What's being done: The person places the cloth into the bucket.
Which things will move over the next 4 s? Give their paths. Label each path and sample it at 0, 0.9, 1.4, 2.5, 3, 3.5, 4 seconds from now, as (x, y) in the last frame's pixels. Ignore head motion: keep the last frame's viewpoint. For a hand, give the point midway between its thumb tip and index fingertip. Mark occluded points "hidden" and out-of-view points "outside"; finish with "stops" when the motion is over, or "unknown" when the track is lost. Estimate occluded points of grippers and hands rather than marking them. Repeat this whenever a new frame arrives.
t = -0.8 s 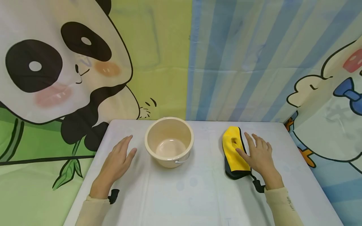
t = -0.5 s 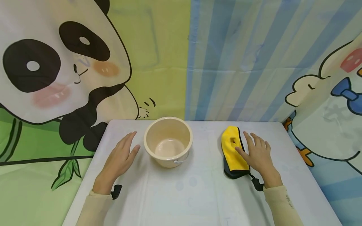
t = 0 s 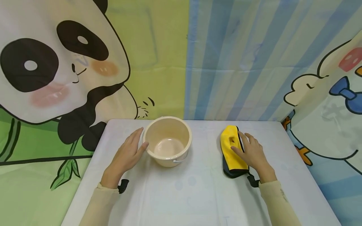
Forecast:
yellow and black cloth: (233, 152) (232, 151) (233, 151) (228, 143) (223, 130) (213, 120) (196, 109)
right hand: (235, 140) (229, 143) (229, 144) (230, 134) (225, 122) (215, 114) (198, 103)

